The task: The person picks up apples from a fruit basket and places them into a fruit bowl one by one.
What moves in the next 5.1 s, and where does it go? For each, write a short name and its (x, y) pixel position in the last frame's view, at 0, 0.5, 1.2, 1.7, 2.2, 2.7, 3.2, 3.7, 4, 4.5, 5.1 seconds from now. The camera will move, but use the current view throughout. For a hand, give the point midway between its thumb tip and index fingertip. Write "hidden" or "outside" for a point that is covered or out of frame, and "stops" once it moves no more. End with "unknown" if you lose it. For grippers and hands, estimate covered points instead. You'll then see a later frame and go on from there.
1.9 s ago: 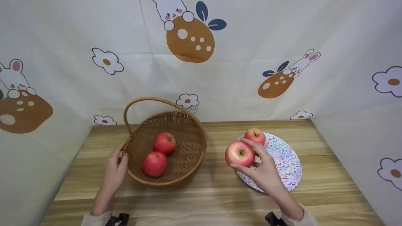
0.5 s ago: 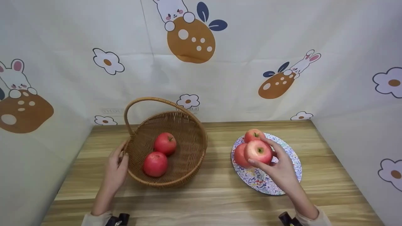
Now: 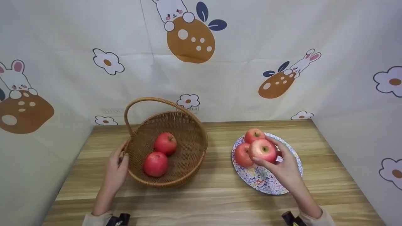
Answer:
red-yellow apple: (263, 151) (264, 151) (269, 149) (270, 148) (271, 148) (272, 149) (274, 150) (277, 150) (278, 150) stops
right hand: (258, 149) (259, 148) (264, 145) (266, 145) (268, 146) (269, 147) (271, 147) (274, 147) (275, 146) (277, 146) (277, 143)

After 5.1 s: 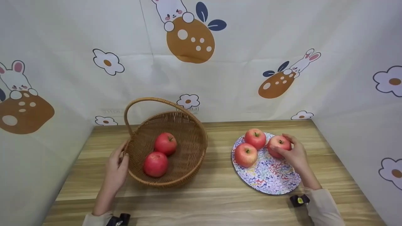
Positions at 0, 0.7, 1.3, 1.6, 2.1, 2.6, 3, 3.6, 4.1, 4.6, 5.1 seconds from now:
right hand: (277, 143) (274, 141) (275, 140) (276, 139) (277, 136) (276, 132) (271, 130) (262, 129) (255, 131) (246, 136) (239, 140)

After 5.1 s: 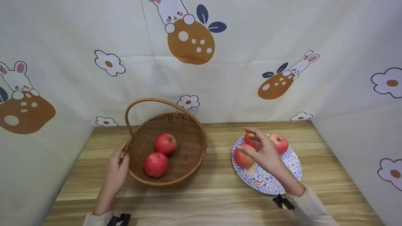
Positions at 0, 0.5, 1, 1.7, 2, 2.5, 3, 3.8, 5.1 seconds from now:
right hand: (238, 140) (226, 148) (213, 154) (192, 156) (186, 156) (177, 155) (167, 152) (157, 154) (152, 162)

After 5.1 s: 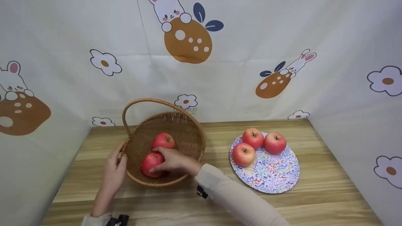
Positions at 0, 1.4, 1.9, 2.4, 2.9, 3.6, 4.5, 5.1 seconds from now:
deep red apple: (153, 164) (153, 170) (154, 168) (155, 167) (156, 165) (158, 163) (162, 159) (166, 157)
right hand: (150, 162) (147, 170) (148, 168) (148, 167) (149, 166) (151, 165) (155, 160) (159, 158)

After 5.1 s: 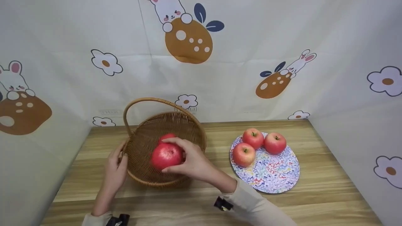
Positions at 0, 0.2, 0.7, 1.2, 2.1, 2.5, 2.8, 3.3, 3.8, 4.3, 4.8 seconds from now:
deep red apple: (166, 157) (169, 158) (174, 159) (181, 162) (191, 168) (197, 170) (201, 170) (206, 170) (210, 168) (215, 165) (221, 163)
right hand: (160, 158) (162, 158) (168, 159) (174, 162) (184, 169) (190, 171) (194, 171) (199, 170) (204, 169) (210, 166) (215, 164)

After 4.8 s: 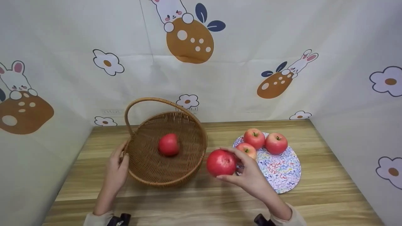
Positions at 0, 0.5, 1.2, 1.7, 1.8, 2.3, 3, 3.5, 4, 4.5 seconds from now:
deep red apple: (222, 163) (227, 161) (239, 158) (246, 157) (246, 157) (250, 157) (254, 155) (256, 153) (260, 152) (263, 151)
right hand: (216, 164) (222, 162) (234, 158) (240, 157) (241, 157) (245, 156) (249, 154) (253, 152) (256, 151) (259, 150)

